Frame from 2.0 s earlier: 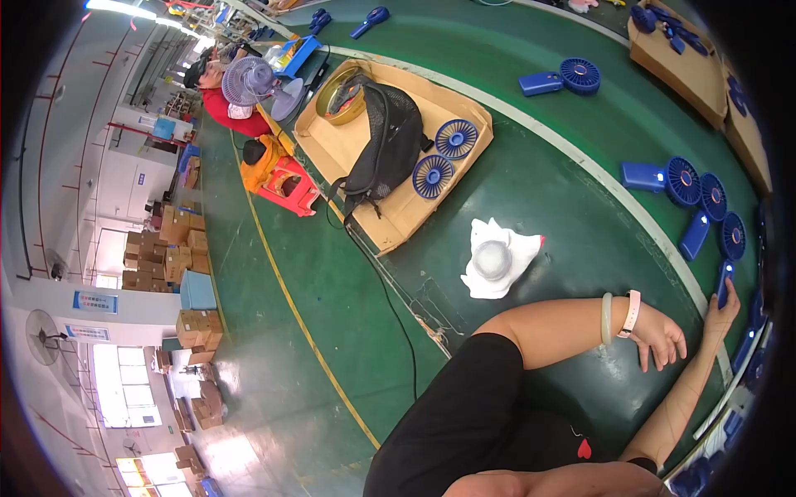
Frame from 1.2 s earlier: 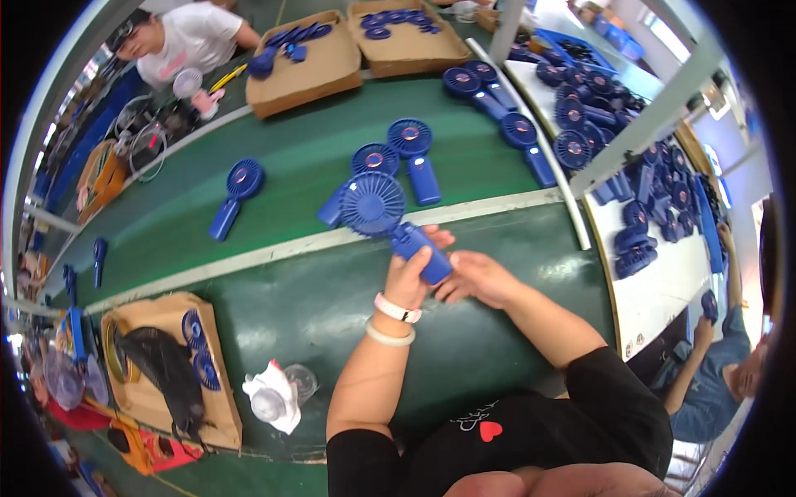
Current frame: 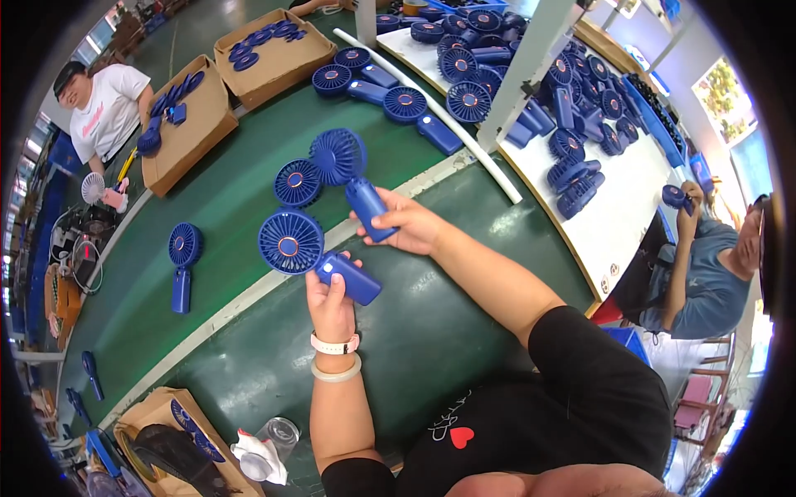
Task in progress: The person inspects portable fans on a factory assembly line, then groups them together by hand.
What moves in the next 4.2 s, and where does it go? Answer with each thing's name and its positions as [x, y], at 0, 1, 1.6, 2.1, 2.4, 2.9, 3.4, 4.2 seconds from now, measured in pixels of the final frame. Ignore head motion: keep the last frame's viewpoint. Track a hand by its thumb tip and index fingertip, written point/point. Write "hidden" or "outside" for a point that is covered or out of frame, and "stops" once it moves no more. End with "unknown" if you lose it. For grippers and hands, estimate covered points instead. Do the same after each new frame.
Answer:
blue handheld fan: [313, 255] [295, 252] [302, 261] [303, 254] [321, 218] [605, 246] [609, 189] [635, 216]
blue handheld fan: [351, 178] [346, 194] [348, 221] [350, 210] [328, 247] [575, 247] [614, 198] [605, 201]
left hand: [339, 272]/[331, 253] [348, 278]/[318, 255] [363, 291]/[345, 278] [357, 293]/[331, 251] [375, 291]/[330, 253] [355, 270]/[357, 239] [319, 241]/[324, 223] [320, 247]/[334, 235]
right hand: [374, 221]/[356, 192] [384, 213]/[354, 212] [361, 249]/[348, 227] [363, 241]/[353, 220] [338, 305]/[317, 246] [557, 258]/[564, 241] [574, 204]/[606, 198] [510, 261]/[511, 253]

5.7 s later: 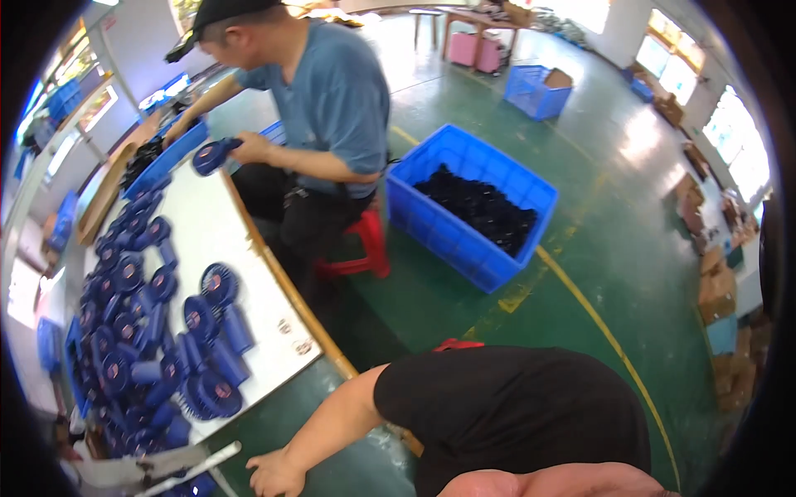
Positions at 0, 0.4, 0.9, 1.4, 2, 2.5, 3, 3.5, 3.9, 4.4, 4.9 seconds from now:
left hand: outside outside [392, 468]/[357, 468] outside outside outside outside outside outside outside outside
right hand: outside/[273, 495] [296, 484]/[278, 484] [291, 483]/[279, 486] outside outside outside stops

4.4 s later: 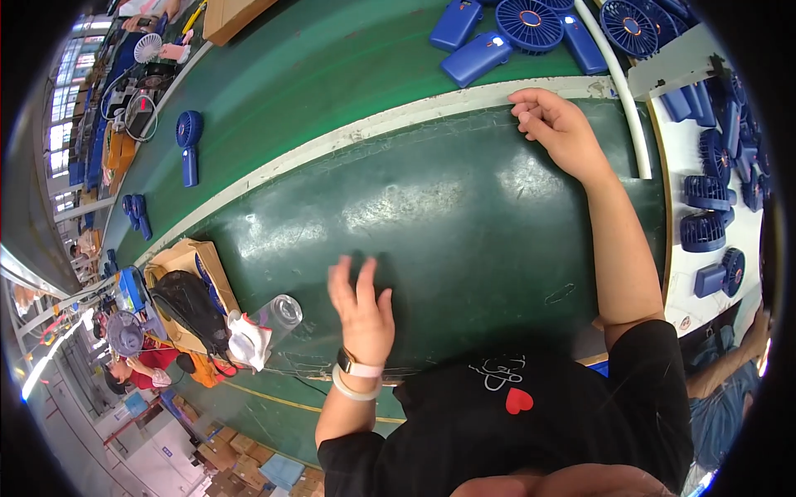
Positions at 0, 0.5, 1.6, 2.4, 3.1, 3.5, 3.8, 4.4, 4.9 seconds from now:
blue handheld fan: [189, 143] [189, 143] [189, 143] [189, 143] [189, 143] [249, 99] [249, 94] [325, 169] [397, 122]
left hand: [381, 292]/[365, 261] [307, 201]/[263, 207] [331, 144]/[327, 144] [472, 100]/[468, 61] [285, 110]/[235, 102] [253, 126]/[231, 125] [246, 131]/[263, 102] [389, 219]/[353, 168] [411, 168]/[404, 134]
right hand: [521, 114]/[510, 100] [519, 115]/[509, 101] [513, 122]/[499, 102] [515, 117]/[505, 103] [520, 116]/[509, 101] [520, 113]/[509, 101] [523, 112]/[513, 101] [515, 111]/[508, 101] [522, 126]/[516, 118]

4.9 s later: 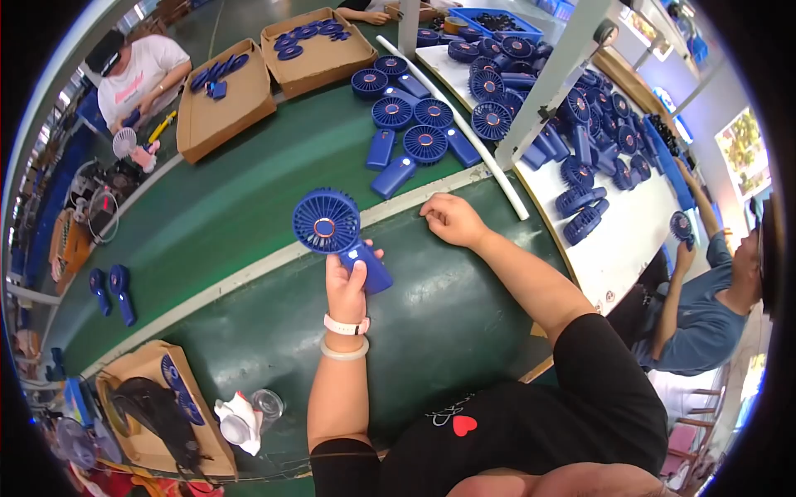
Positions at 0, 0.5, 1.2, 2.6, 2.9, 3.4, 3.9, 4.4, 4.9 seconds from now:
blue handheld fan: [388, 127] [388, 127] [372, 133] [358, 198] [367, 203] stops
blue handheld fan: [338, 237] [315, 244] [314, 236] [309, 220] [301, 227] [318, 221] stops
left hand: [362, 259]/[352, 238] [363, 254]/[352, 233] [356, 255]/[345, 233] [364, 275]/[351, 260] [364, 272]/[348, 258] [367, 280]/[358, 258] [371, 284]/[362, 258] [370, 284]/[359, 257] [365, 283]/[352, 254]
right hand: [430, 219]/[424, 215] [402, 170]/[394, 151] [342, 172]/[350, 156] [395, 203]/[358, 215] [375, 230]/[365, 217] [377, 236]/[364, 216] stops

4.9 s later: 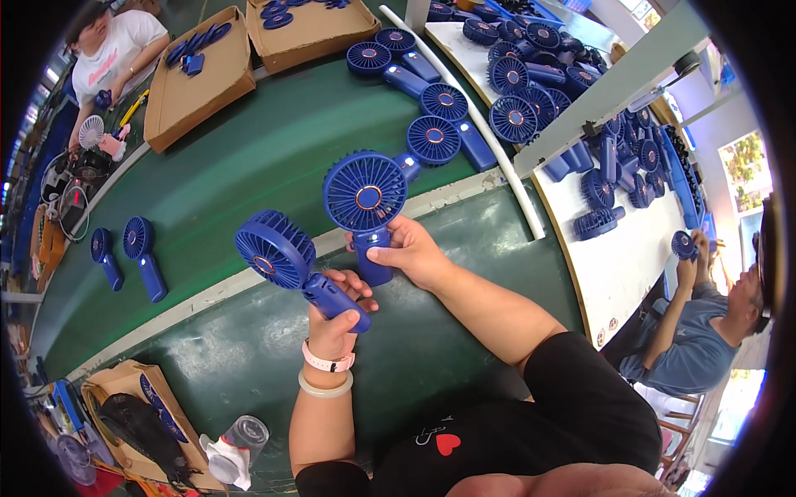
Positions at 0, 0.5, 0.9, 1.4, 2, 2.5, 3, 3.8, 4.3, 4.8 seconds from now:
blue handheld fan: [423, 149] [423, 149] [423, 149] [356, 150] [378, 191] [373, 190] [371, 195] [374, 201] [377, 201] [382, 201]
blue handheld fan: [368, 212] [353, 213] [328, 233] [315, 238] [306, 238] [304, 247] [313, 252] [320, 250] [317, 248] [301, 244]
blue handheld fan: [298, 267] [294, 265] [297, 262] [288, 268] [283, 266] [283, 275] [290, 278] [289, 276] [289, 275] [279, 276]
left hand: [356, 316]/[341, 276] [326, 307]/[326, 256] [315, 294]/[328, 254] [308, 291]/[321, 261] [322, 302]/[314, 256] [323, 324]/[313, 266] [330, 335]/[323, 270] [338, 333]/[325, 265] [336, 329]/[322, 264] [344, 315]/[310, 259]
right hand: [369, 255]/[356, 224] [362, 262]/[348, 228] [356, 222]/[358, 199] [347, 198]/[360, 172] [410, 191]/[367, 202] [411, 193]/[361, 207] [411, 195]/[360, 213] [376, 240]/[366, 209] [377, 242]/[369, 210] [379, 241]/[374, 205]

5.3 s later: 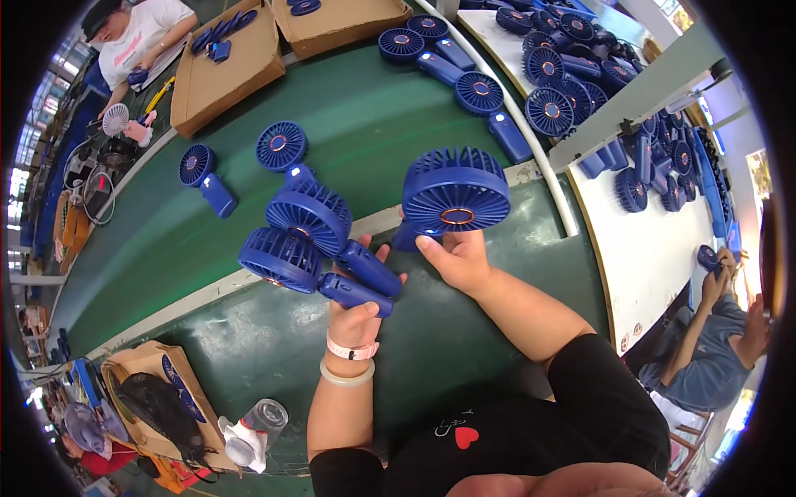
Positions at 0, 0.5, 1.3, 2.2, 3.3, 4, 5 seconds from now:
blue handheld fan: [445, 204] [414, 197] [479, 223] [632, 192] stops
blue handheld fan: [331, 232] [351, 239] [429, 228] [626, 212] stops
blue handheld fan: [308, 271] [321, 277] [375, 223] [618, 236] stops
blue handheld fan: [286, 155] [286, 155] [286, 155] [286, 155] [345, 244] [337, 251] [337, 263]
blue handheld fan: [490, 111] [490, 111] [490, 111] [490, 111] [490, 110] [447, 131] [411, 174]
left hand: [380, 307]/[351, 241] [397, 310]/[373, 242] [379, 264]/[378, 241] [386, 269]/[380, 249] [350, 271]/[368, 242] [357, 280]/[361, 238] [386, 280]/[372, 246]
right hand: [420, 242]/[421, 203] [407, 247]/[399, 205] [514, 270]/[417, 262] [541, 234]/[548, 216] [472, 148]/[480, 124] [464, 168]/[448, 153] [440, 222]/[409, 203]

